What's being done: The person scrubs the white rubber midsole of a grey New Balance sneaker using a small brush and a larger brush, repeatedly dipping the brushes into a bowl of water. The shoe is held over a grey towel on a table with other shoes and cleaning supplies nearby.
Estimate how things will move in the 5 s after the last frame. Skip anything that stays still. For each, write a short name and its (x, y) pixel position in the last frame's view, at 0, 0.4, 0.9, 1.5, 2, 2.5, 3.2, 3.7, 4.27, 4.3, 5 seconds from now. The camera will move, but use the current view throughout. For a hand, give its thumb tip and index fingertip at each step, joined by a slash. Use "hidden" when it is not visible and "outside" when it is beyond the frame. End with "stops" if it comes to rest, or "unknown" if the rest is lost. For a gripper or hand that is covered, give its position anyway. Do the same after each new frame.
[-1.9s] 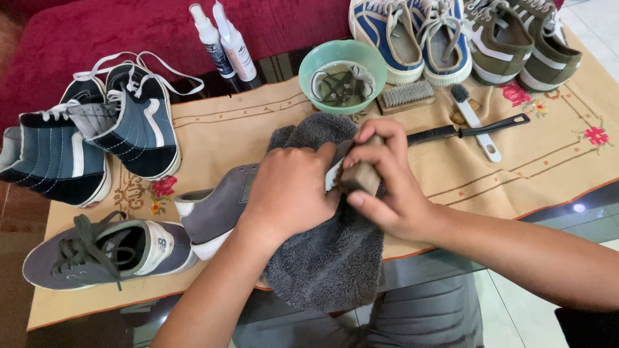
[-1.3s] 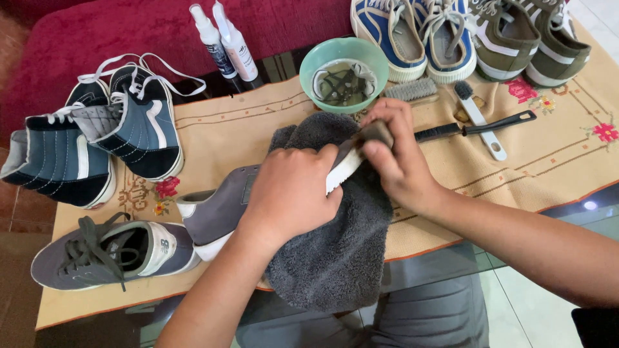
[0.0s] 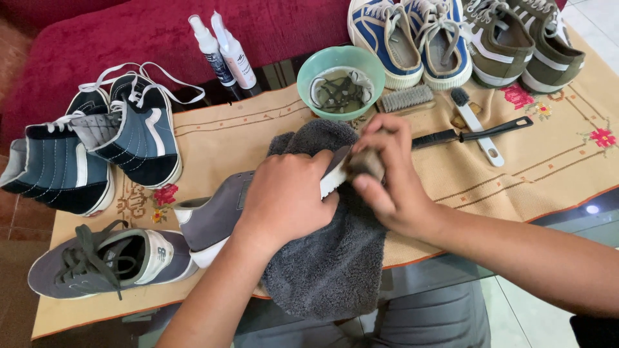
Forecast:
wooden scrub brush: (368, 161) (362, 169) (354, 188) (369, 155) (355, 179) (359, 171) (351, 192) (356, 184) (369, 143) (371, 137) (357, 182)
right hand: (357, 178)/(356, 149) (350, 191)/(349, 158) (339, 220)/(333, 183) (361, 166)/(360, 142) (340, 205)/(338, 171) (343, 194)/(342, 164) (337, 226)/(329, 189) (343, 215)/(335, 179) (361, 159)/(355, 138) (367, 141)/(361, 127) (342, 211)/(336, 179)

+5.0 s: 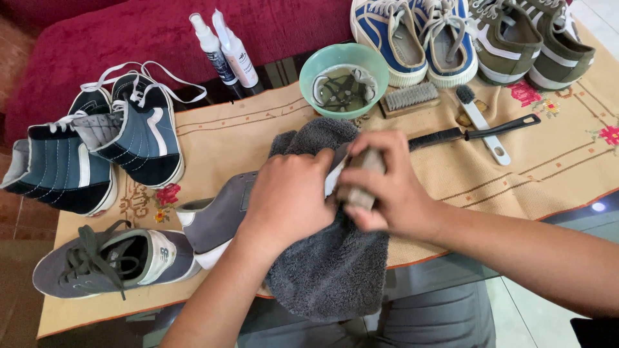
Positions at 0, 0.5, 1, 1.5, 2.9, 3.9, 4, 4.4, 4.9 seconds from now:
wooden scrub brush: (361, 182) (371, 147) (375, 132) (374, 140) (376, 134) (381, 124) (373, 129) (378, 139) (369, 145)
right hand: (346, 211)/(339, 178) (361, 154)/(357, 134) (373, 136)/(366, 125) (384, 145)/(367, 128) (384, 132)/(366, 123) (396, 118)/(369, 114) (381, 126)/(364, 121) (383, 150)/(366, 124) (361, 157)/(357, 133)

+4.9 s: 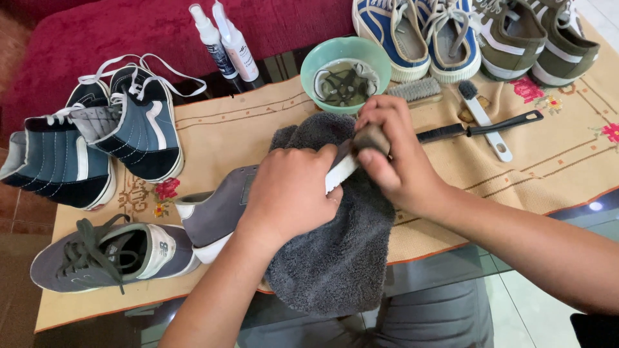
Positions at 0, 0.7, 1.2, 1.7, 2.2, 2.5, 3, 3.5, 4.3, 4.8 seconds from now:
wooden scrub brush: (370, 139) (368, 149) (368, 146) (359, 179) (371, 138) (364, 168) (371, 144) (355, 197) (367, 186) (371, 146)
left hand: (332, 191)/(330, 157) (331, 187)/(329, 153) (330, 188)/(329, 155) (333, 192)/(329, 162) (333, 188)/(327, 164) (331, 189)/(329, 159) (329, 187)/(329, 151) (330, 194)/(329, 164) (337, 192)/(343, 149) (330, 189)/(339, 142)
right hand: (362, 151)/(359, 127) (356, 163)/(358, 136) (358, 162)/(357, 133) (348, 212)/(337, 175) (362, 150)/(362, 125) (350, 192)/(345, 159) (361, 164)/(355, 133) (350, 235)/(329, 212) (363, 224)/(341, 196) (359, 165)/(355, 137)

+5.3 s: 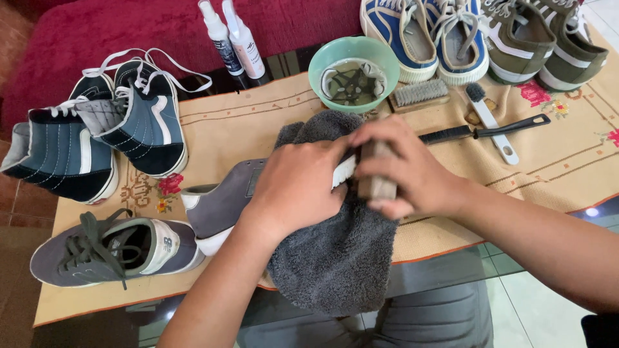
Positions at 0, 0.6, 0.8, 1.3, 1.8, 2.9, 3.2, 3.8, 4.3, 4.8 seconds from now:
wooden scrub brush: (376, 172) (383, 143) (364, 199) (383, 133) (387, 139) (387, 127) (380, 160) (388, 136) (379, 157) (371, 169)
right hand: (368, 208)/(353, 172) (371, 162)/(367, 132) (358, 236)/(340, 219) (373, 142)/(369, 122) (379, 153)/(373, 127) (384, 131)/(374, 120) (364, 185)/(361, 155) (380, 143)/(380, 122) (363, 177)/(363, 144) (355, 196)/(352, 164)

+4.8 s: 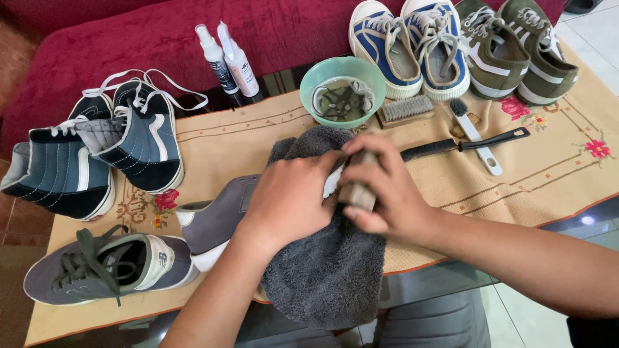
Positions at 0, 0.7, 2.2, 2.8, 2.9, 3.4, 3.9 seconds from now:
wooden scrub brush: (359, 183) (375, 150) (355, 187) (360, 175) (369, 153) (368, 161) (355, 193)
right hand: (344, 209)/(341, 177) (365, 157)/(363, 140) (339, 214)/(336, 180) (344, 197)/(343, 166) (360, 159)/(359, 141) (356, 175)/(355, 149) (347, 224)/(337, 191)

